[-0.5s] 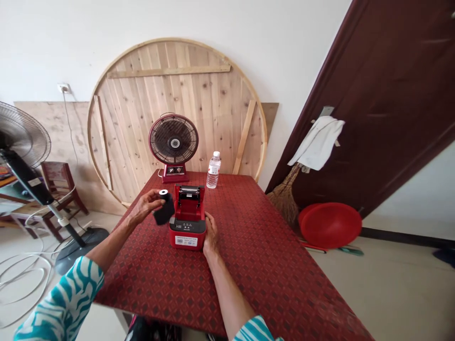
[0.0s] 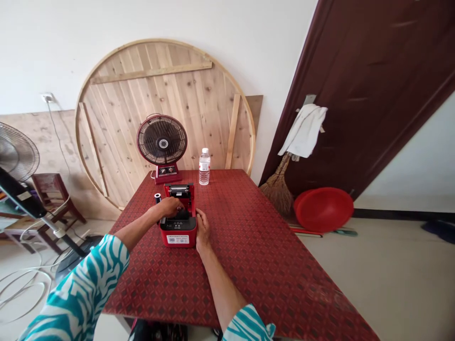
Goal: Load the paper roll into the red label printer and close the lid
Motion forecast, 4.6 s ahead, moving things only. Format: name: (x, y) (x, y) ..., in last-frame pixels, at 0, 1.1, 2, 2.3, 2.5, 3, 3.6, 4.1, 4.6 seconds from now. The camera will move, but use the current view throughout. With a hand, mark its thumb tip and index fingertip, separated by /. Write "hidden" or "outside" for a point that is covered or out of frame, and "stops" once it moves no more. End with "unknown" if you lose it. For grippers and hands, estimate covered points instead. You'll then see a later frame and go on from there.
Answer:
left hand: (173, 212)/(184, 213) (179, 229)/(178, 223) (148, 213)/(155, 209) (160, 215)/(165, 211) (161, 217)/(166, 210) (163, 217)/(167, 208) (164, 220)/(168, 210) (164, 221)/(166, 210) (177, 209)/(179, 209)
right hand: (198, 216)/(195, 210) (198, 200)/(193, 197) (207, 215)/(207, 207) (202, 215)/(200, 210) (201, 216)/(198, 211) stops

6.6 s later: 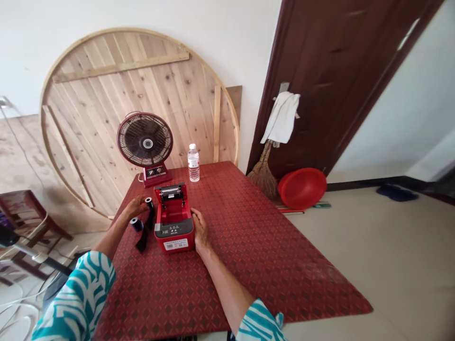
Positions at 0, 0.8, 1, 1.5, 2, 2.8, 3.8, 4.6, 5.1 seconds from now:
black paper roll with white core: (150, 205) (173, 213) (173, 214) (173, 219) hidden hidden hidden (174, 222) (174, 222)
left hand: (151, 206)/(149, 200) (174, 215)/(178, 209) (174, 216)/(179, 213) (177, 213)/(179, 214) (174, 226)/(176, 220) (160, 230)/(164, 220) (159, 225)/(160, 221) (163, 230)/(159, 228) (169, 213)/(175, 214)

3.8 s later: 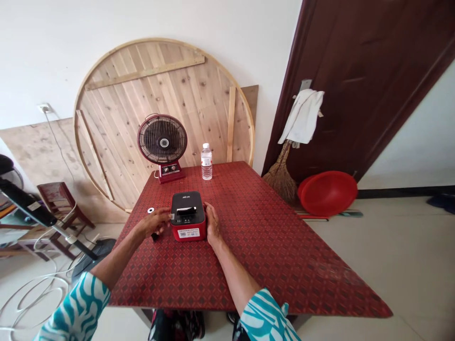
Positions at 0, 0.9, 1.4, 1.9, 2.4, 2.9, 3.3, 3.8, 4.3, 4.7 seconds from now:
black paper roll with white core: (151, 213) (151, 213) (151, 213) (151, 213) (151, 213) (151, 213) (151, 213) (152, 215) (187, 209) (186, 208)
black paper roll with white core: hidden (187, 214) (187, 214) (186, 211) (170, 191) (167, 204) stops
left hand: (174, 215)/(174, 212) (177, 220)/(174, 219) (183, 206)/(188, 207) (188, 213)/(193, 214) (169, 195)/(172, 182) (168, 207)/(168, 200) (147, 208)/(148, 204) (155, 211)/(151, 210) (186, 209)/(191, 207) (189, 208)/(193, 207)

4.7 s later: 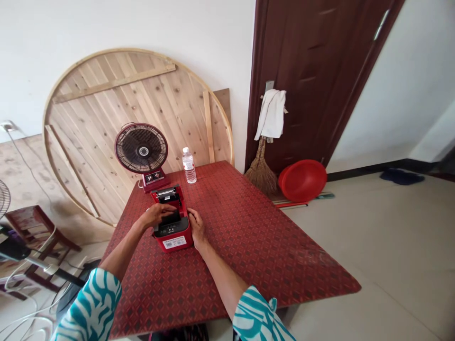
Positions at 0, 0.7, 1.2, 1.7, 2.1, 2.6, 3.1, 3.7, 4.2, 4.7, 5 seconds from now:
black paper roll with white core: (170, 217) hidden hidden hidden hidden hidden (174, 218) (174, 211) (171, 215) (172, 215) (157, 209)
left hand: (174, 216)/(178, 215) (157, 225)/(162, 218) (155, 230)/(160, 222) (151, 225)/(155, 220) (156, 226)/(158, 219) (157, 226)/(158, 219) (157, 227)/(158, 218) (167, 213)/(170, 215) (169, 217)/(177, 215) (168, 216)/(178, 210) (156, 211)/(155, 202)
right hand: (190, 215)/(186, 210) (186, 199)/(179, 202) (190, 213)/(181, 211) (192, 211)/(189, 208) stops

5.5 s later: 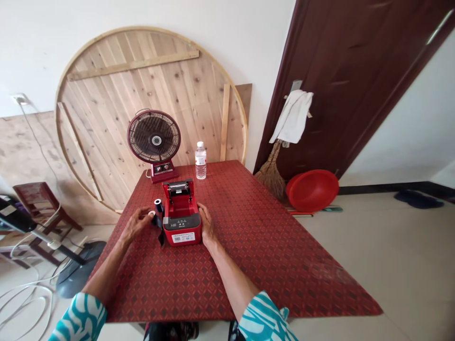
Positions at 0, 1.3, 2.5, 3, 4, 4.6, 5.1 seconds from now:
black paper roll with white core: (159, 206) (180, 209) hidden hidden hidden hidden (182, 217)
left hand: (153, 212)/(151, 209) (180, 210)/(185, 205) (170, 222)/(172, 212) (178, 232)/(173, 215) (166, 218)/(167, 216) (169, 219)/(170, 215) (164, 216)/(167, 214)
right hand: (201, 208)/(196, 204) (200, 207)/(195, 202) (205, 203)/(201, 194) (204, 213)/(201, 201) (204, 213)/(198, 207) stops

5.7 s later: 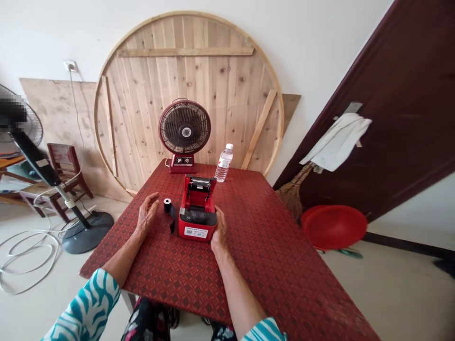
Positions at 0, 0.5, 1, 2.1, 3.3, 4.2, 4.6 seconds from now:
black paper roll with white core: (168, 206) (168, 206) (168, 206) (168, 206) (193, 206) hidden hidden
black paper roll with white core: (197, 211) (195, 206) (195, 204) hidden (173, 193) stops
left hand: (158, 200)/(159, 194) (196, 209)/(201, 210) (196, 207)/(203, 203) unknown

